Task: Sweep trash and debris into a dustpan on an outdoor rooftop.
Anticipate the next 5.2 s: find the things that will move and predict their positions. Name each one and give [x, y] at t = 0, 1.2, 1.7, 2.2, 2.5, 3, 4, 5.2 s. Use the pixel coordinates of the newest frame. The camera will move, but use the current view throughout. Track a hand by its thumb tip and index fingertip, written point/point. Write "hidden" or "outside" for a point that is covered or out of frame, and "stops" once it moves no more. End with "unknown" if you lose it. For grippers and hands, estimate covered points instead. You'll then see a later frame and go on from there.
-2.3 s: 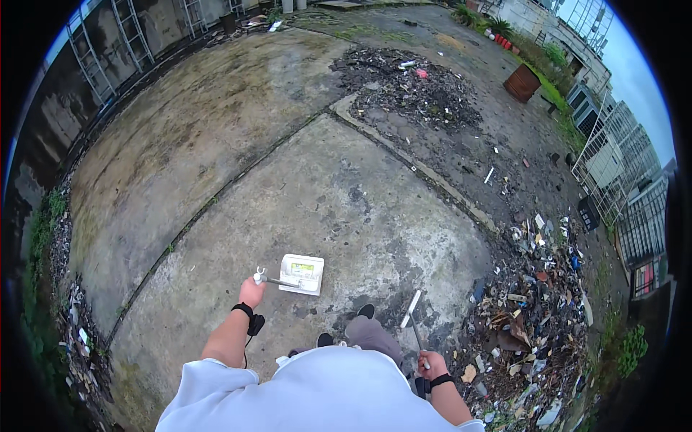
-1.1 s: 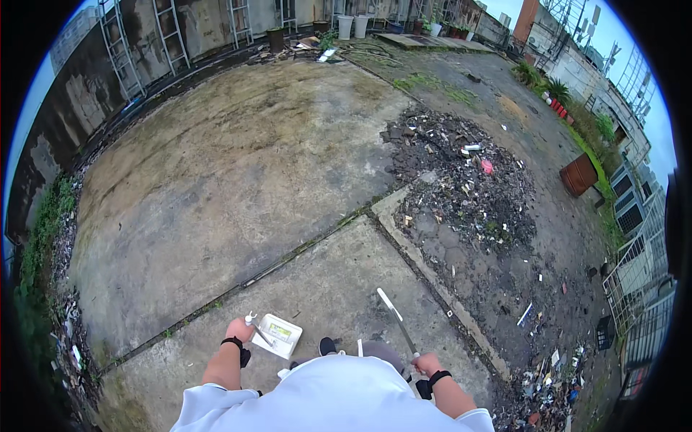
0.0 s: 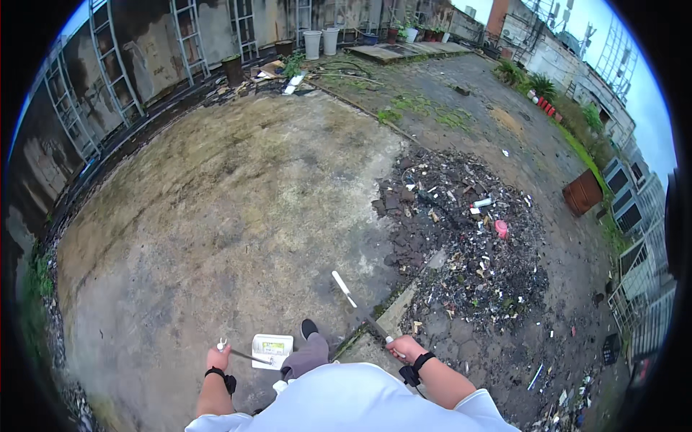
white long-handled dustpan: [271, 352] [287, 135] [271, 117] [269, 90] [264, 87] [248, 82] [225, 73] [198, 74]
white broom with metal handle: [364, 313] [336, 150] [330, 126] [329, 110] [327, 106] [298, 91] [251, 72] [217, 67]
left hand: [229, 347]/[222, 352] [264, 137]/[256, 144] [258, 115]/[252, 121] [256, 89]/[250, 95] [247, 87]/[242, 93] [239, 83]/[234, 88] [217, 75]/[214, 79] [192, 74]/[190, 77]
right hand: [387, 348]/[390, 350] [349, 161]/[350, 160] [333, 132]/[334, 132] [332, 112]/[332, 112] [328, 106]/[329, 106] [296, 93]/[298, 91] [258, 73]/[259, 73] [219, 66]/[220, 65]

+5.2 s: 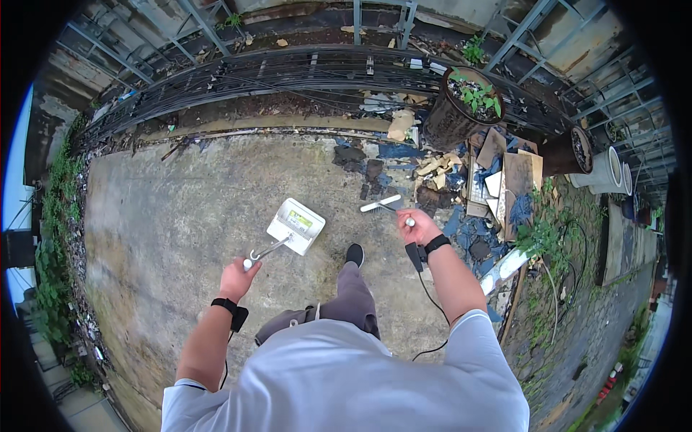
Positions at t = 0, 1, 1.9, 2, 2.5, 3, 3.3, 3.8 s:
white long-handled dustpan: [295, 227] [314, 197] [295, 195] [294, 195] [297, 197] [319, 234] [359, 282] [450, 365]
white broom with metal handle: [391, 211] [381, 305] [372, 263] [371, 252] [375, 190] [363, 320] [372, 380] [389, 425]
left hand: [259, 263]/[247, 267] [277, 196]/[266, 194] [270, 211]/[264, 207] [272, 212]/[265, 208] [270, 208]/[264, 204] [299, 209]/[293, 201] [360, 261]/[355, 249] [459, 344]/[456, 332]
right hand: [400, 213]/[405, 215] [357, 353]/[359, 361] [379, 285]/[383, 288] [384, 270]/[386, 271] [365, 263]/[368, 270] [324, 371]/[325, 376] [323, 398]/[317, 400] [348, 424]/[340, 426]

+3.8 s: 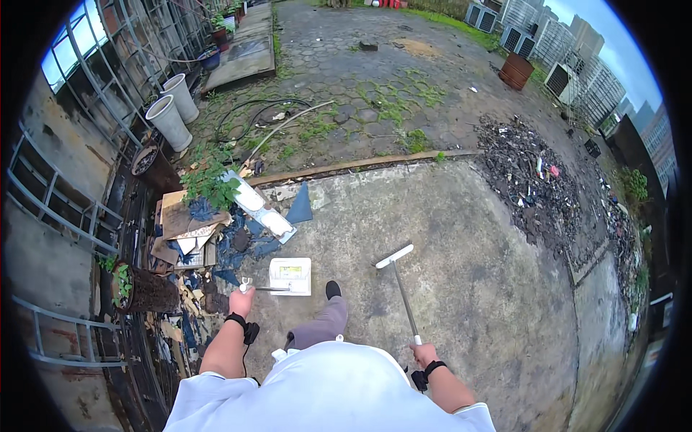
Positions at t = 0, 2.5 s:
white long-handled dustpan: [290, 278] [441, 58]
white broom with metal handle: [404, 296] [429, 50]
left hand: [253, 288]/[249, 292] [433, 58]/[429, 59]
right hand: [410, 345]/[414, 353] [429, 56]/[427, 57]

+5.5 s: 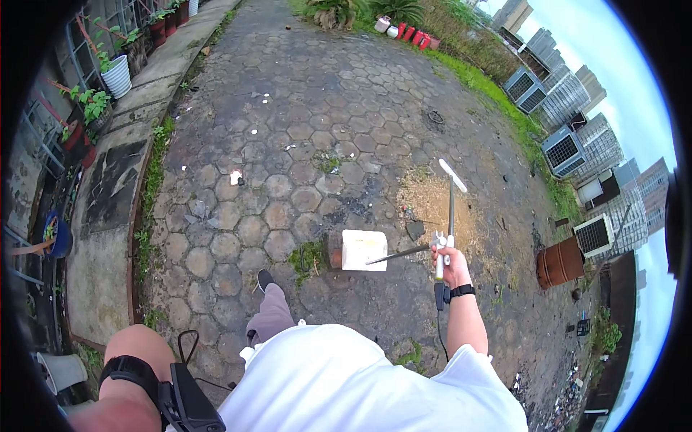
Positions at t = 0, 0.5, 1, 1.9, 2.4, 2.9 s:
white long-handled dustpan: [364, 251] [333, 170] [323, 110] [262, 36] [270, 19] [270, 16]
white broom with metal handle: [451, 212] [407, 130] [383, 89] [284, 13] [288, 20] [313, 33]
right hand: [441, 252]/[437, 245] [396, 162]/[395, 160] [370, 102]/[369, 102] [280, 32]/[279, 33] [304, 29]/[303, 31] [320, 35]/[320, 37]

